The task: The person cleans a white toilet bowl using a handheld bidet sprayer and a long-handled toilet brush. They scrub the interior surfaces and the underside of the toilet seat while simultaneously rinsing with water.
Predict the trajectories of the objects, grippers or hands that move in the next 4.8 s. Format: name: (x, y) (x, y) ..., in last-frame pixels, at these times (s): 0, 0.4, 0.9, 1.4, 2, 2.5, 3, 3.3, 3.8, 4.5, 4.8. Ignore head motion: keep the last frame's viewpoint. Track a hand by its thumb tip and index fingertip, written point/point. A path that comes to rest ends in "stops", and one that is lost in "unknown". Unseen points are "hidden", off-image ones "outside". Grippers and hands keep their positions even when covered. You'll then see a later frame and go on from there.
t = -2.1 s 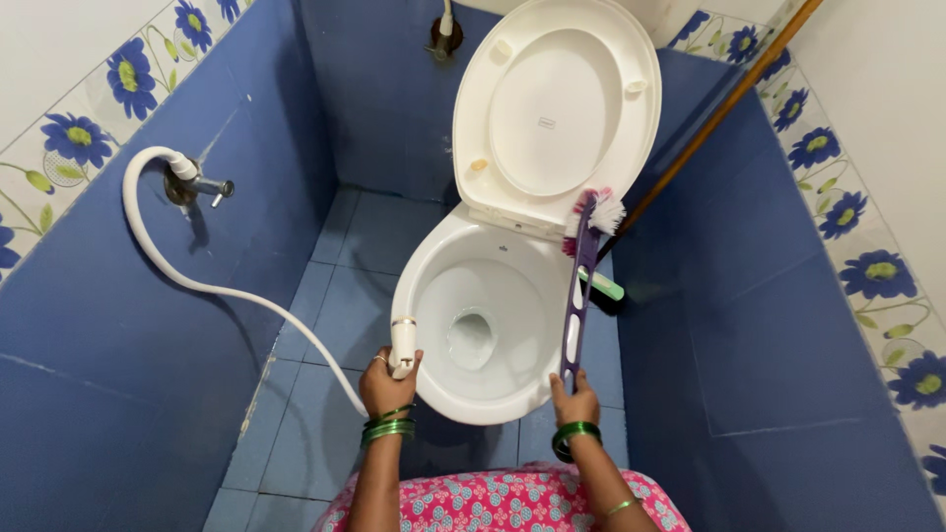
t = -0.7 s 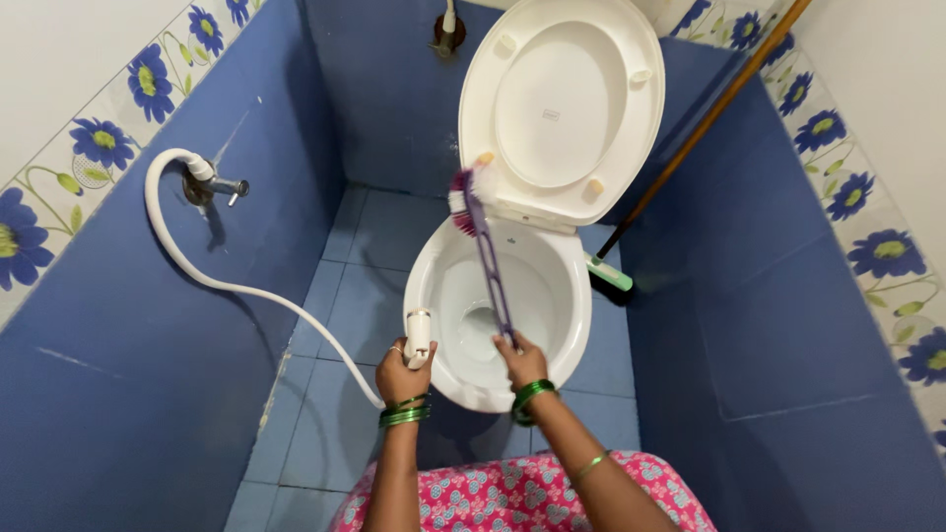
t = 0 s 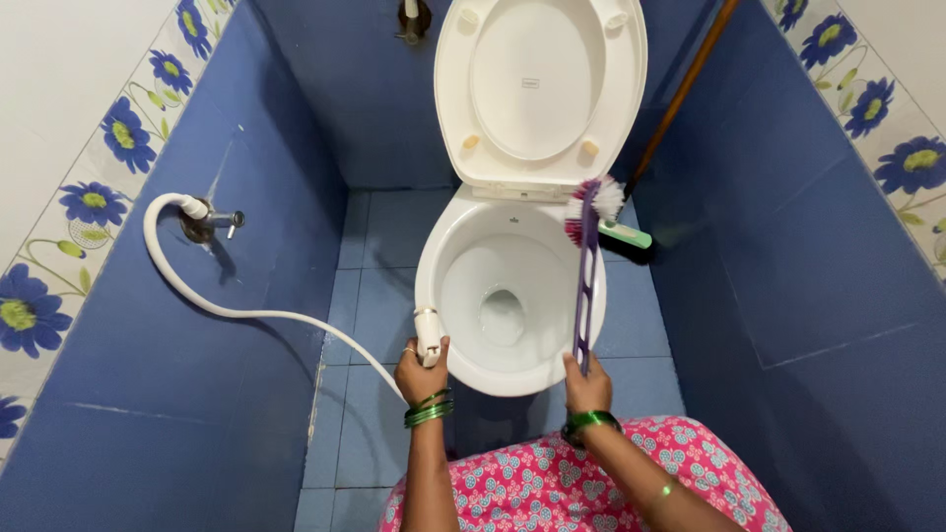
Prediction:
purple long-handled toilet brush: (587, 270) (621, 198) (605, 236) (626, 171) (629, 137) (595, 216) (545, 259) (487, 206) (505, 210) (510, 117) (529, 90)
right hand: (567, 356)/(575, 354) (593, 295)/(630, 273) (584, 335)/(619, 313) (601, 281)/(637, 255) (601, 246)/(645, 214) (592, 327)/(625, 294) (557, 365)/(581, 326) (523, 309)/(540, 267) (556, 297)/(565, 255) (561, 213)/(574, 169) (602, 173)/(608, 127)

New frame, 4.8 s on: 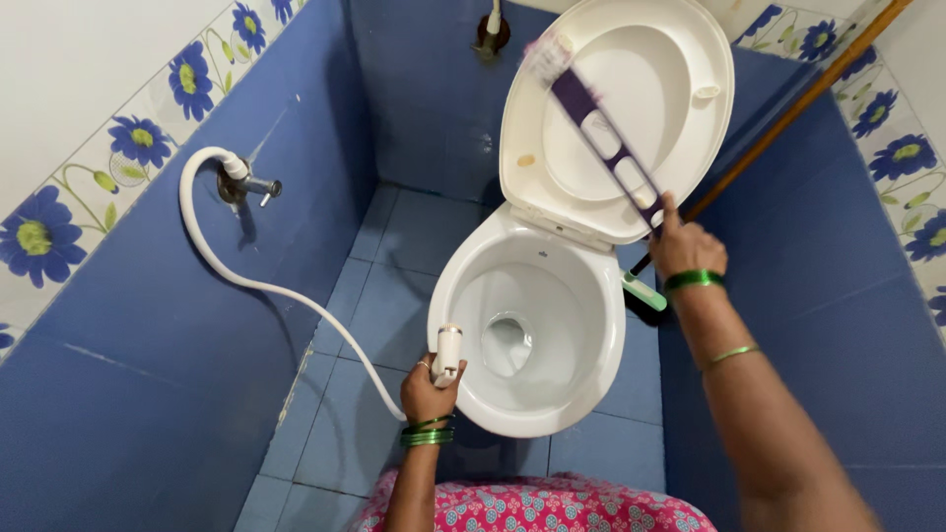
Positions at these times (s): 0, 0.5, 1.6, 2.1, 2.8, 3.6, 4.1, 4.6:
purple long-handled toilet brush: (600, 136) (612, 116) (565, 283) (574, 289) (559, 288) (535, 278) (545, 294) (529, 280)
right hand: (651, 236)/(669, 193) (622, 234)/(652, 195) (618, 366)/(632, 332) (628, 374)/(642, 343) (616, 374)/(628, 340) (573, 365)/(592, 340) (578, 384)/(597, 360) (560, 373)/(581, 348)

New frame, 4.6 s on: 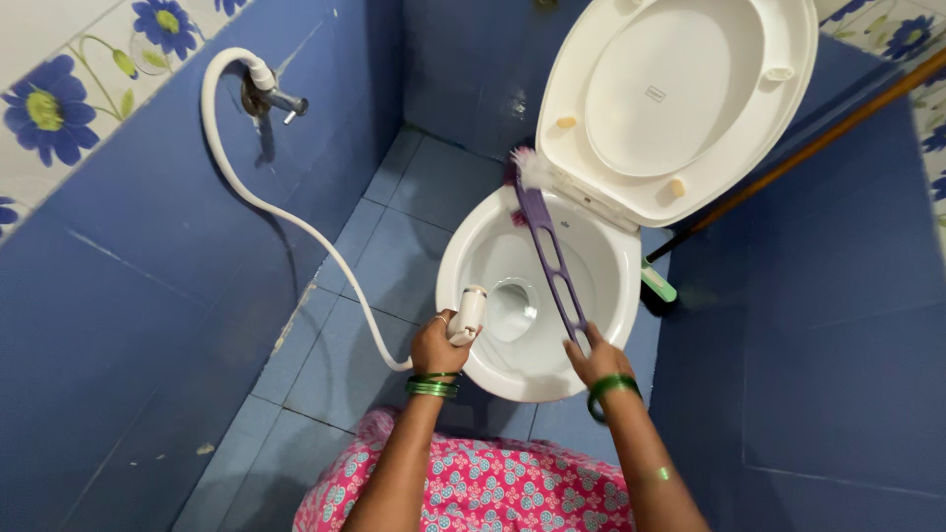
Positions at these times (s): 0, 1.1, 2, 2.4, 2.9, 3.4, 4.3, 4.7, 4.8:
purple long-handled toilet brush: (548, 248) (631, 299) (633, 395) (601, 380) (527, 340) (553, 325) (523, 327) (503, 344) (514, 332)
white bidet sprayer with hose: (469, 313) (485, 343) (482, 412) (471, 392) (464, 381) (474, 387) stops
left hand: (481, 326)/(458, 319) (482, 361)/(471, 347) (474, 426)/(467, 410) (463, 409)/(456, 390) (461, 395)/(443, 375) (466, 402)/(458, 383) stops
right hand: (566, 345)/(590, 324) (666, 396)/(694, 367) (712, 504)/(723, 457) (682, 483)/(685, 435) (555, 426)/(566, 390) (535, 371)/(544, 368) (522, 389)/(518, 363) (502, 412)/(502, 379) (510, 398)/(511, 369)

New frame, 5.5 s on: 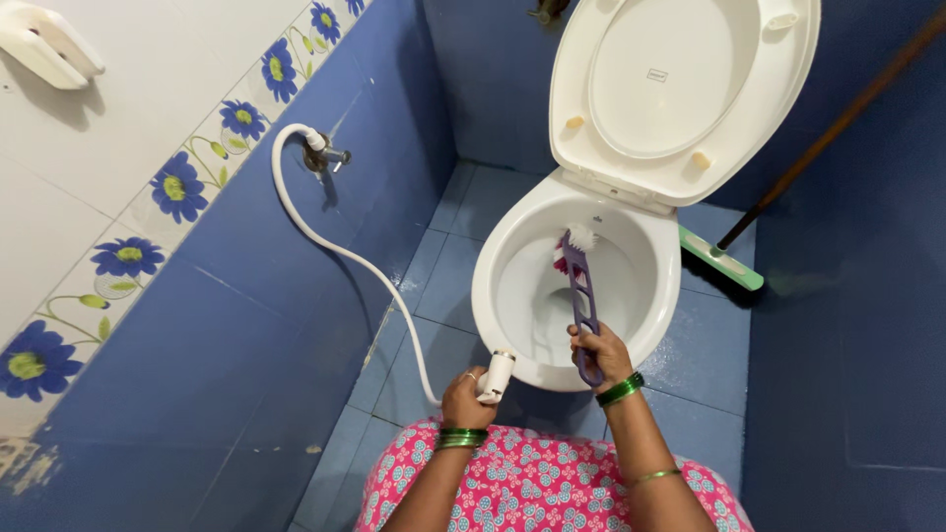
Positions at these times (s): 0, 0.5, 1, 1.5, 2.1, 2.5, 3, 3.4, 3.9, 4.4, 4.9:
purple long-handled toilet brush: (582, 300) (587, 303) (586, 301) (568, 305) (567, 308) (533, 339) (538, 326) (566, 314) (573, 308) (592, 297) (588, 301)
white bidet sprayer with hose: (497, 375) (462, 364) (448, 355) (470, 360) (475, 362) stops
left hand: (493, 387)/(485, 370) (479, 367)/(462, 367) (467, 354)/(451, 354) (487, 366)/(473, 356) (492, 367)/(473, 358) stops
right hand: (571, 339)/(569, 327) (576, 347)/(572, 333) (579, 341)/(577, 328) (556, 357)/(563, 334) (564, 353)/(564, 336) (532, 400)/(534, 368) (538, 389)/(540, 356) (563, 362)/(560, 341) (568, 350)/(566, 339) (597, 333)/(593, 325) (585, 342)/(582, 331)

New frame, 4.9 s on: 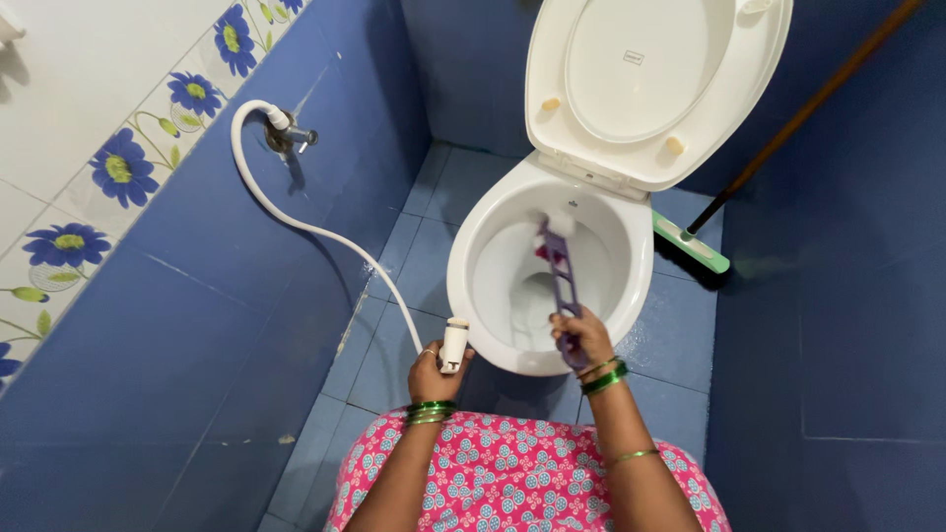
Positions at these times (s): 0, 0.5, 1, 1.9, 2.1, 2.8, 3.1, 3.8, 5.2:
purple long-handled toilet brush: (563, 284) (539, 293) (527, 298) (556, 248) (559, 233) (566, 218) (660, 276) (613, 365) (523, 311)
white bidet sprayer with hose: (454, 344) (457, 347) (458, 345) (458, 346) (459, 345) (450, 333) (452, 334) (450, 336) (443, 325)
left hand: (473, 350)/(450, 346) (476, 352)/(452, 347) (476, 350)/(452, 343) (474, 350)/(452, 343) (474, 349)/(452, 344) (469, 336)/(450, 330) (472, 338)/(449, 336) (471, 338)/(447, 339) (463, 328)/(443, 328)
right hand: (560, 324)/(557, 313) (546, 337)/(540, 318) (533, 356)/(529, 326) (558, 333)/(588, 298) (573, 317)/(600, 284) (601, 296)/(620, 257) (714, 362)/(735, 319) (688, 459)/(704, 408) (532, 366)/(530, 366)

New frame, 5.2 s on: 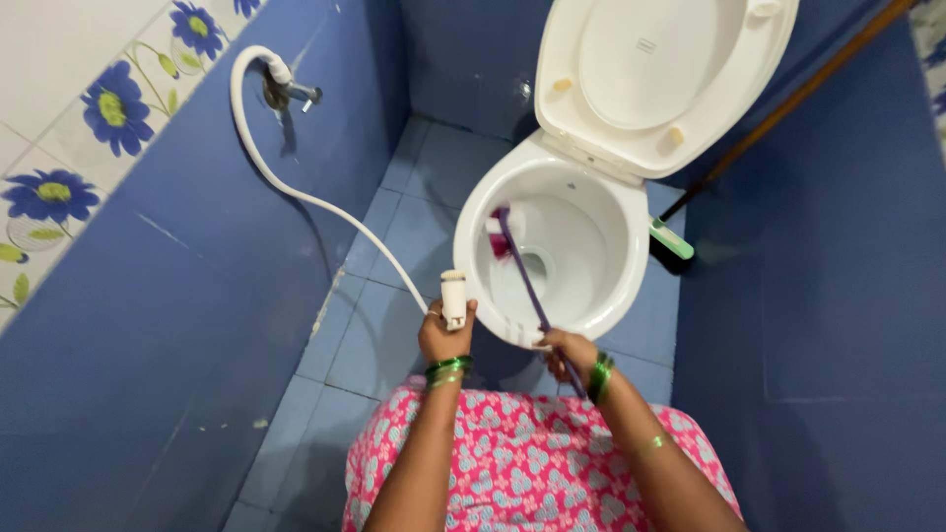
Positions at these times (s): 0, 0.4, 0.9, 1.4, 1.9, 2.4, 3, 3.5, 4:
purple long-handled toilet brush: (529, 288) (551, 271) (556, 269) (560, 273) (569, 268) (574, 268) (572, 270) (561, 269) (552, 269)
white bidet sprayer with hose: (454, 299) (459, 305) (468, 308) (471, 314) stops
left hand: (475, 302)/(452, 302) (480, 307)/(455, 303) (488, 315)/(460, 308) (491, 320)/(463, 314) stops
right hand: (538, 342)/(533, 342) (549, 314)/(545, 306) (548, 311)/(546, 313) (549, 308)/(549, 287) (562, 302)/(556, 282) (570, 296)/(564, 275) (562, 302)/(557, 279) (558, 308)/(554, 281) (556, 313)/(549, 285)

